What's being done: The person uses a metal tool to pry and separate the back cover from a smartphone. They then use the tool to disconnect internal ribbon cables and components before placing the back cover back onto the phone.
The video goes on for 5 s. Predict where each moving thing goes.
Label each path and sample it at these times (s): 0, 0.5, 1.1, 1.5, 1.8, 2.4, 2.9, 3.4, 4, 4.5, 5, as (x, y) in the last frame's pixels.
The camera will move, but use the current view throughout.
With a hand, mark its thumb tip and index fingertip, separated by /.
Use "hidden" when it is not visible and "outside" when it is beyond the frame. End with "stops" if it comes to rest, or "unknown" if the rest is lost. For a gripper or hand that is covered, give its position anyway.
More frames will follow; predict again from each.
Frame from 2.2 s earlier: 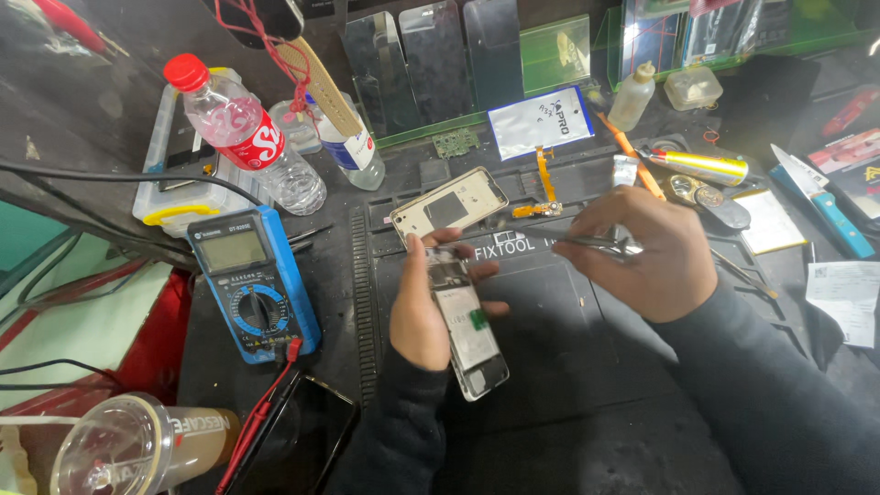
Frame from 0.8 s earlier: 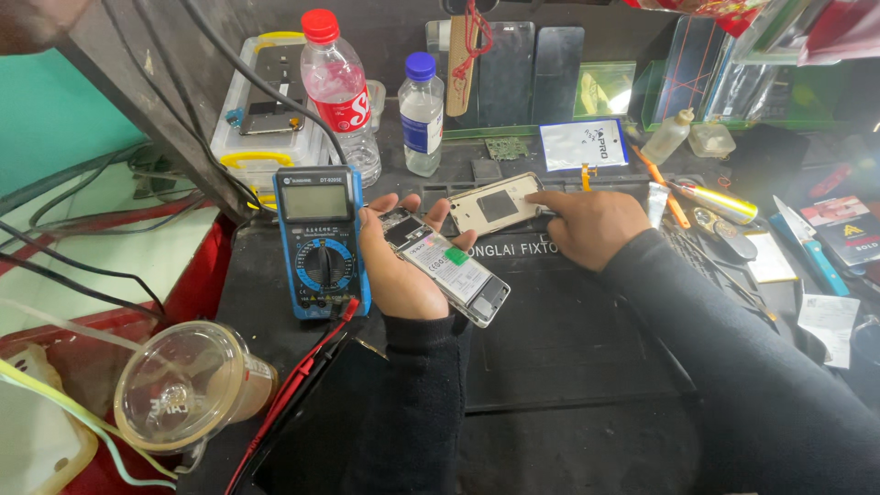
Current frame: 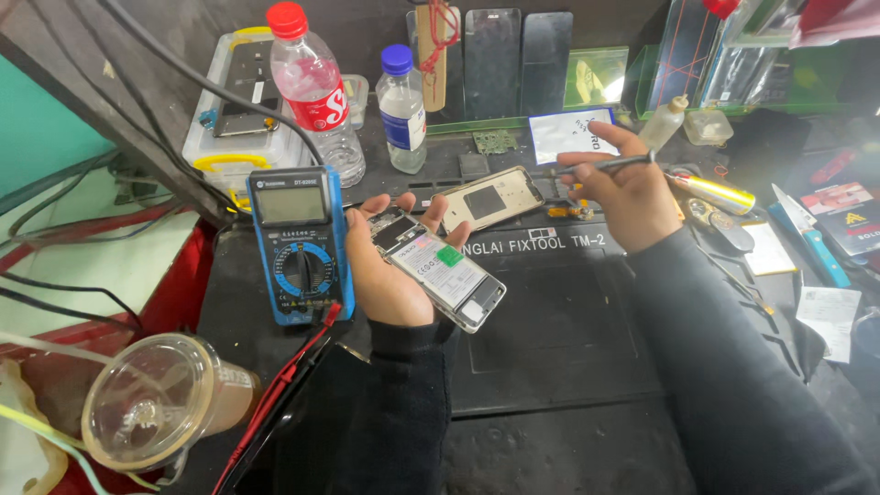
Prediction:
opened smartphone with exposed battery: (436, 269) (452, 270) (529, 315) (576, 348) (576, 347) (576, 349) (577, 346) (572, 347) (582, 347) stops
gray precision screwdriver: (605, 164) (579, 171) (645, 169) (646, 227) (647, 228) (676, 240) (671, 239) (665, 235) (678, 242) stops
left hand: (356, 209)/(384, 203) (377, 213)/(399, 206) (526, 228)/(523, 226) (578, 262)/(589, 273) (577, 263)/(584, 274) (577, 264)/(584, 275) (580, 261)/(586, 275) (571, 264)/(579, 268) (584, 264)/(592, 275) (583, 265)/(588, 276) (584, 257)/(598, 269)
right hand: (577, 173)/(589, 132) (549, 186)/(559, 161) (629, 178)/(700, 110) (637, 238)/(679, 178) (630, 241)/(680, 178) (624, 254)/(726, 200) (634, 262)/(753, 193) (634, 256)/(746, 183) (644, 261)/(767, 197) (639, 273)/(774, 214) (636, 265)/(775, 206)

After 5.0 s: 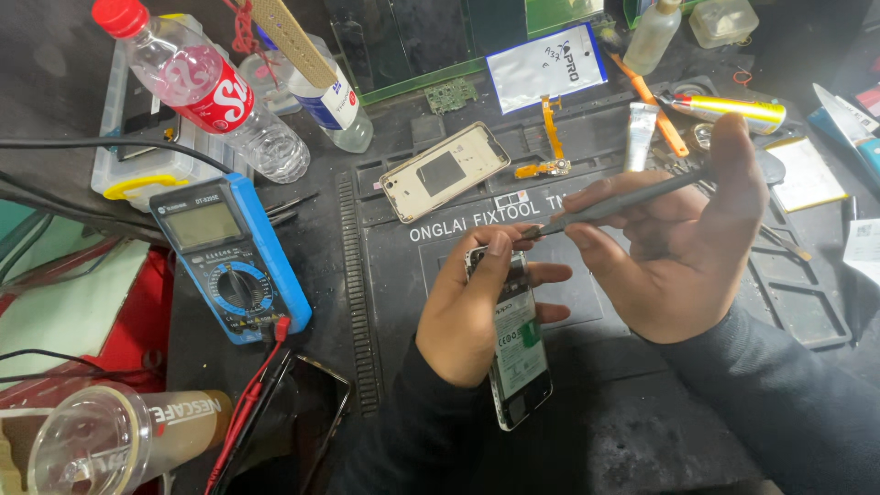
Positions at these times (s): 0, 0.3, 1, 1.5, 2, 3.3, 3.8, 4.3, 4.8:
opened smartphone with exposed battery: (513, 338) (510, 333) (503, 322) (508, 326) (507, 326) (505, 320) (508, 320) (508, 321) (489, 311)
gray precision screwdriver: (619, 202) (624, 182) (618, 180) (619, 229) (625, 228) (617, 218) (606, 224) (600, 233) (582, 229)
left hand: (499, 234)/(530, 241) (447, 228)/(525, 231) (485, 232)/(514, 232) (431, 233)/(526, 213) (406, 235)/(531, 216) (420, 233)/(528, 210) (426, 236)/(531, 208) (424, 236)/(528, 210) (409, 234)/(496, 200)
right hand: (575, 229)/(727, 134) (590, 209)/(735, 93) (593, 207)/(712, 99) (578, 253)/(710, 194) (584, 234)/(730, 184) (578, 221)/(706, 167) (574, 235)/(687, 183) (568, 248)/(676, 212) (578, 242)/(608, 220)

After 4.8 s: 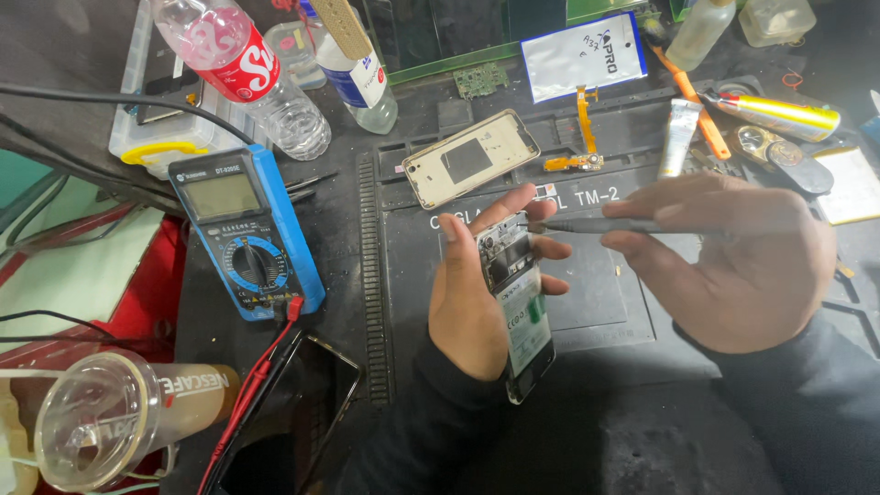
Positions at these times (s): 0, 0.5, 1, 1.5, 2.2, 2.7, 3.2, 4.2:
opened smartphone with exposed battery: (518, 305) (497, 289) (496, 283) (497, 278) (504, 275) (507, 285) (510, 283) (501, 290)
gray precision screwdriver: (626, 226) (608, 216) (599, 227) (607, 220) (611, 233) (615, 228) (613, 230) (623, 228)
left hand: (443, 219)/(532, 190) (441, 220)/(502, 176) (453, 221)/(508, 178) (464, 224)/(508, 180) (471, 224)/(515, 184) (470, 223)/(519, 184) (473, 214)/(518, 180) (449, 212)/(515, 181)
right hand: (618, 239)/(656, 218) (615, 221)/(636, 201) (633, 213)/(641, 247) (615, 224)/(619, 202) (636, 227)/(637, 252) (611, 235)/(624, 217) (594, 246)/(608, 218) (588, 234)/(607, 217)

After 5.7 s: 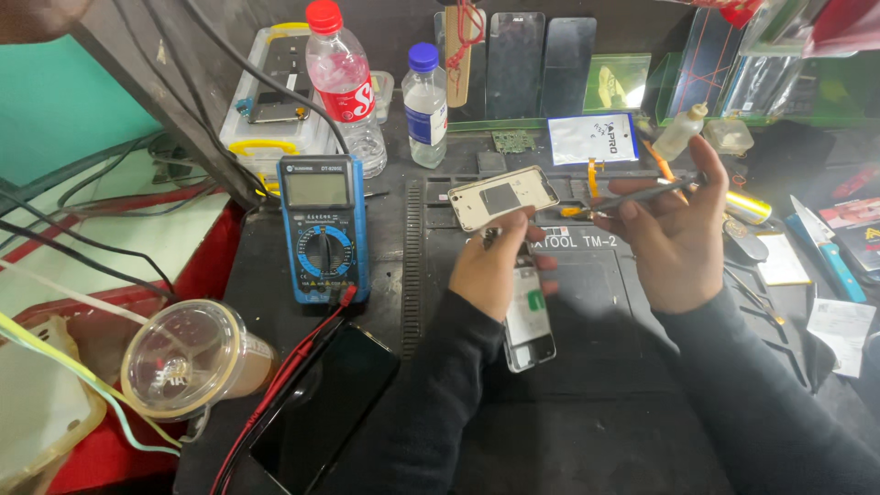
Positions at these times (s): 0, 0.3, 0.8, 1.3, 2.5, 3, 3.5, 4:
opened smartphone with exposed battery: (524, 305) (559, 326) (566, 326) (576, 329) (586, 329) (583, 329) (574, 329) (575, 329)
gray precision screwdriver: (643, 194) (658, 224) (670, 232) (684, 215) (706, 244) (700, 248) (710, 240) (708, 266)
left hand: (523, 216)/(538, 213) (569, 237)/(588, 253) (576, 249)/(586, 261) (598, 262)/(608, 276) (596, 256)/(599, 283) (592, 252)/(608, 269) (533, 230)/(610, 260) (516, 234)/(612, 251)
right hand: (631, 207)/(687, 146) (647, 242)/(713, 177) (645, 250)/(720, 186) (671, 226)/(752, 170) (657, 258)/(776, 227) (633, 261)/(768, 242) (663, 244)/(787, 222) (652, 277)/(782, 260)

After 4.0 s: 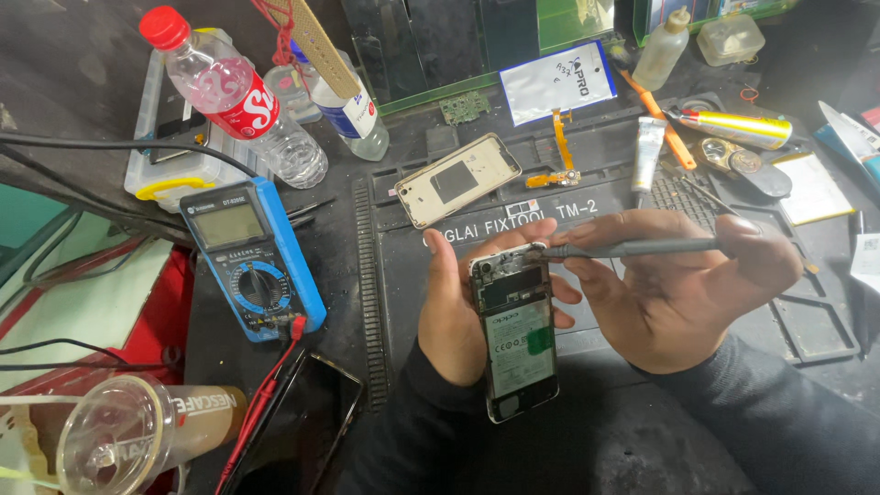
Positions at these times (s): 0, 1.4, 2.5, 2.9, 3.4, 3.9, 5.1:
opened smartphone with exposed battery: (516, 331) (459, 276) (469, 275) (475, 275) (473, 276) (474, 276) (417, 295)
gray precision screwdriver: (637, 249) (561, 244) (561, 245) (573, 244) (567, 250) (567, 249) (569, 142)
left hand: (426, 233)/(555, 227) (432, 253)/(464, 189) (436, 246)/(469, 190) (445, 247)/(477, 191) (442, 244)/(477, 190) (445, 239)/(479, 187) (325, 213)/(387, 176)
right hand: (583, 265)/(718, 239) (563, 256)/(565, 228) (559, 257)/(568, 225) (559, 276)/(580, 218) (552, 266)/(568, 235) (551, 262)/(565, 239) (562, 146)/(550, 134)

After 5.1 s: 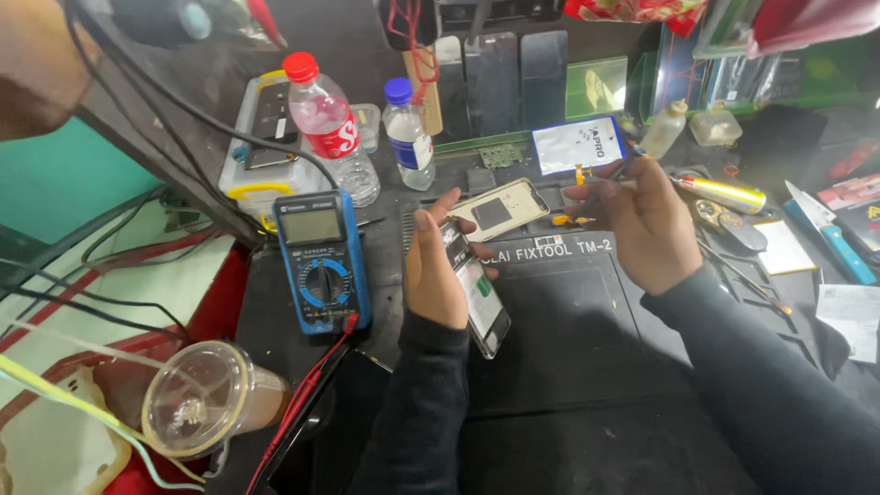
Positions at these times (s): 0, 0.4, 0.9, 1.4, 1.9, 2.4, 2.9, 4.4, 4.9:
opened smartphone with exposed battery: (476, 290) (461, 286) (458, 281) (514, 321) (547, 333) (544, 330) (545, 333) stops
gray precision screwdriver: (605, 183) (550, 166) (546, 163) (618, 196) (624, 219) (633, 214) (638, 237) (636, 230) (646, 235)
left hand: (419, 212)/(457, 193) (395, 206)/(431, 205) (388, 209)/(436, 210) (498, 232)/(517, 233) (543, 243)/(560, 255) (545, 251)/(556, 264) (542, 248)/(550, 261) (551, 255)/(563, 270) (554, 258)/(565, 278)
right hand: (600, 185)/(589, 176) (533, 175)/(552, 158) (528, 170)/(545, 153) (613, 209)/(653, 151) (619, 234)/(665, 169) (628, 226)/(690, 165) (615, 249)/(685, 216) (616, 236)/(699, 186) (618, 248)/(702, 196)

